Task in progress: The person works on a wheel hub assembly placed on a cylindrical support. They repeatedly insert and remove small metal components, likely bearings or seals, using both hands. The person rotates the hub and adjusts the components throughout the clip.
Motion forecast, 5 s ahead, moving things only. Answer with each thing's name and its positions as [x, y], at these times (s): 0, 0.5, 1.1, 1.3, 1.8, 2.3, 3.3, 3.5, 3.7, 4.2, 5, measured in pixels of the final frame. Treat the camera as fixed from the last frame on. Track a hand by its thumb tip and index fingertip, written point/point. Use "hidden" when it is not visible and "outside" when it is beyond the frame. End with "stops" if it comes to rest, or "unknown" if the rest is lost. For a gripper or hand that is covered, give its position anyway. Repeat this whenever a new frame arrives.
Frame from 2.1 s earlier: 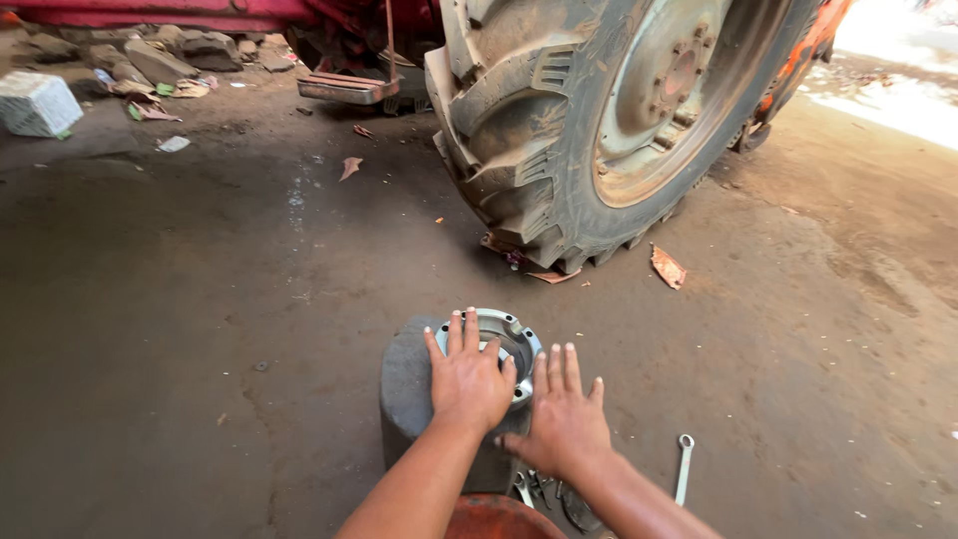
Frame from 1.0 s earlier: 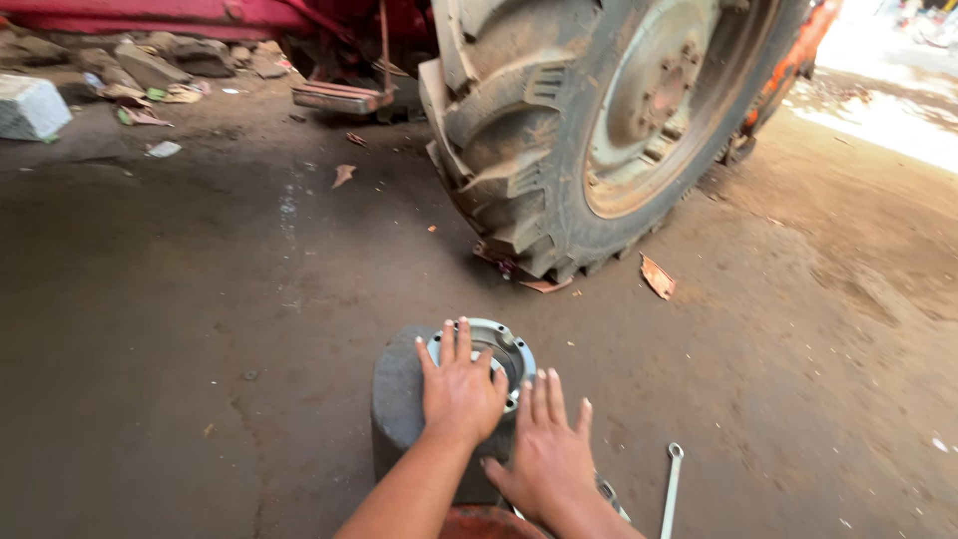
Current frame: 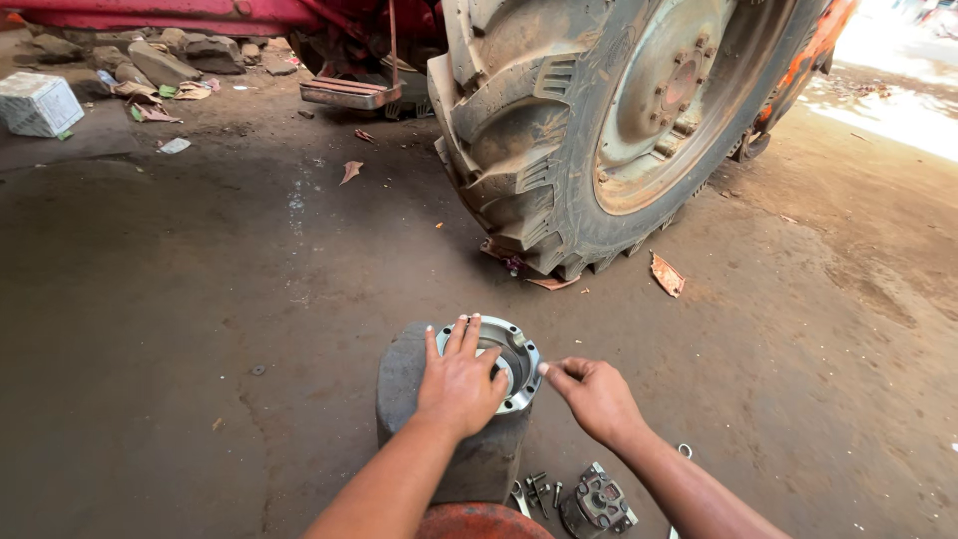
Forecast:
left hand: [506, 376]/[496, 350] [505, 350]/[477, 314] [507, 357]/[492, 324] [507, 357]/[492, 323] [509, 356]/[492, 323] [508, 350]/[493, 317] [505, 347]/[491, 314] [505, 350]/[491, 318] [503, 348]/[490, 319] [502, 348]/[492, 320] [534, 416]/[503, 396]
right hand: [544, 375]/[554, 379] [534, 384]/[548, 398] [537, 381]/[544, 385] [539, 375]/[544, 384] [537, 379]/[546, 386] [540, 370]/[546, 379] [536, 369]/[542, 374] [538, 364]/[543, 368] [534, 378]/[540, 389] [537, 366]/[543, 376] [591, 387]/[596, 391]

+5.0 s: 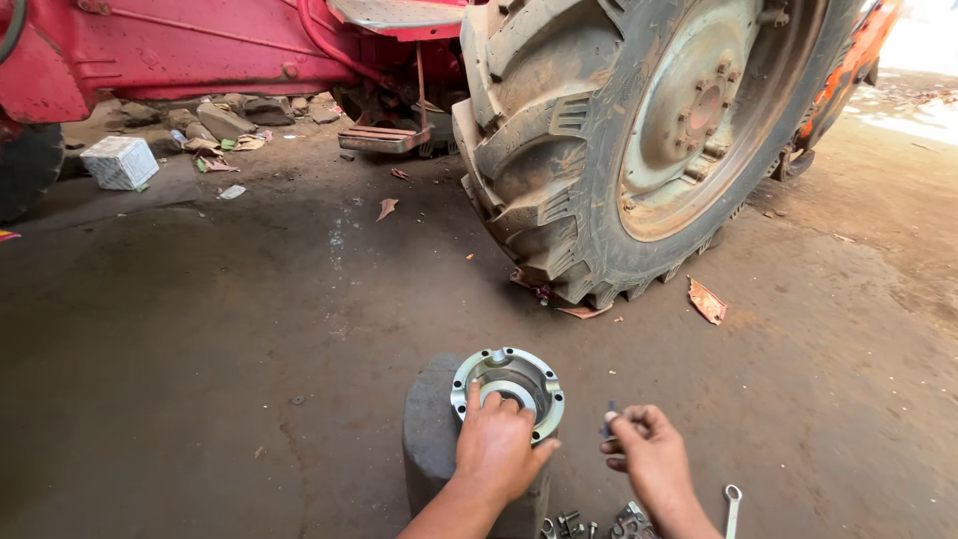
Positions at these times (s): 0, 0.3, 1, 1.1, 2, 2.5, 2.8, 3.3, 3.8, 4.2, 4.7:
small grey piece of sandpaper: [611, 418] [599, 424] hidden hidden [559, 379] [554, 367] [552, 363] [556, 375] [548, 370] [572, 396] hidden
left hand: [552, 448]/[521, 427] [520, 457]/[504, 435] [534, 388]/[516, 353] [532, 392]/[514, 360] [533, 394]/[521, 375] [537, 397]/[519, 372] [536, 397]/[515, 375] [533, 398]/[515, 375] [530, 397]/[514, 378] [528, 396]/[515, 376] [481, 387]/[465, 382]
right hand: [613, 417]/[618, 421] [594, 433]/[593, 414] [560, 407]/[567, 410] [560, 395]/[567, 397] [552, 380]/[559, 380] [560, 374]/[569, 370] [559, 373]/[570, 370] [553, 377]/[563, 371] [552, 373]/[560, 368] [573, 396]/[570, 398] [559, 400]/[554, 401]

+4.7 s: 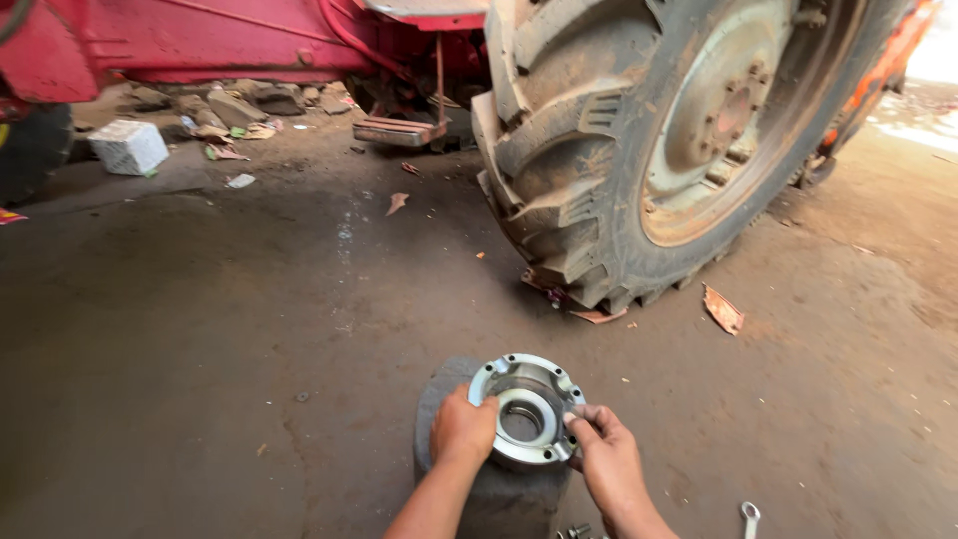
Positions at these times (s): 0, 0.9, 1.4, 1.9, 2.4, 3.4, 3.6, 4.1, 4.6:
round silver metal hub housing: [525, 410] [504, 408] [507, 404] [507, 406] [502, 400] [517, 399] stops
left hand: [492, 397]/[476, 391] [523, 372]/[516, 345] [528, 368]/[519, 344] [529, 371]/[520, 344] [499, 393]/[469, 349] [570, 350]/[532, 339] [560, 350]/[535, 348] [557, 359]/[527, 343] [553, 362]/[522, 342]
right hand: [574, 414]/[569, 414] [517, 451]/[525, 437] [520, 441]/[518, 431] [537, 413]/[541, 399] [540, 391]/[543, 383] [536, 440]/[526, 422] [533, 439]/[531, 416] [529, 440]/[527, 419] [528, 469]/[528, 442]

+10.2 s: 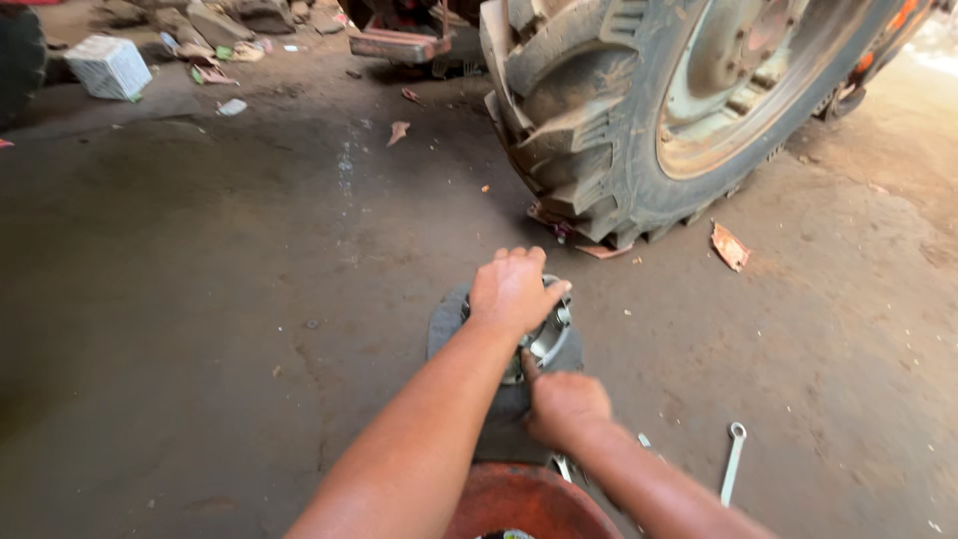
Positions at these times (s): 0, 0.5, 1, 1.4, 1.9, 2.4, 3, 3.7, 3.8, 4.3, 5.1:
round silver metal hub housing: [525, 329] [529, 325] [534, 318] [536, 313] [535, 323] [533, 314] [518, 311] [514, 314] [521, 314] stops
left hand: [569, 290]/[537, 270] [570, 282]/[536, 260] [571, 274]/[538, 258] [564, 275]/[544, 257] [565, 283]/[543, 262] [562, 272]/[542, 253] [543, 269]/[520, 252] [549, 272]/[530, 253] [549, 272]/[528, 254] [552, 275]/[531, 257] [554, 278]/[533, 261]
right hand: [539, 421]/[527, 352] [528, 421]/[525, 358] [519, 417]/[528, 351] [523, 409]/[532, 353] [508, 417]/[522, 349] [518, 410]/[532, 355] [508, 410]/[523, 364] [512, 384]/[525, 363] [514, 376]/[519, 359] [506, 421]/[519, 354] [504, 404]/[524, 369]

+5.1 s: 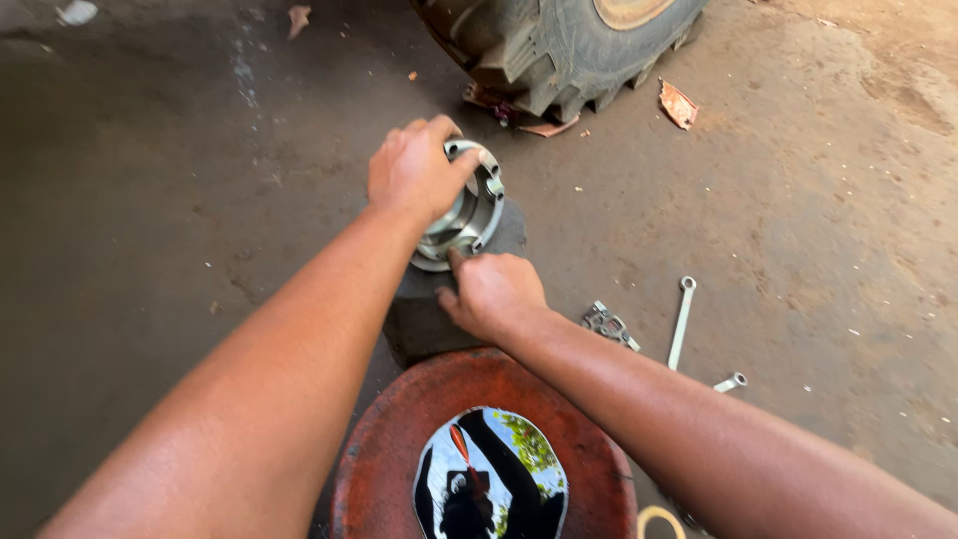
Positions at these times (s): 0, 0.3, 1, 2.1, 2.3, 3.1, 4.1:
round silver metal hub housing: [454, 207] [456, 211] [458, 216] [458, 219] [456, 221] [458, 216] [471, 218]
left hand: [480, 157]/[456, 142] [482, 161]/[456, 145] [483, 167]/[461, 154] [484, 174]/[461, 158] [482, 174]/[460, 160] [485, 170]/[462, 158] [514, 172]/[491, 158]
right hand: [446, 296]/[465, 260] [461, 248]/[462, 239] [479, 297]/[455, 249] [467, 310]/[463, 249] [472, 306]/[457, 248] [448, 301]/[448, 265] [496, 263]/[495, 251]

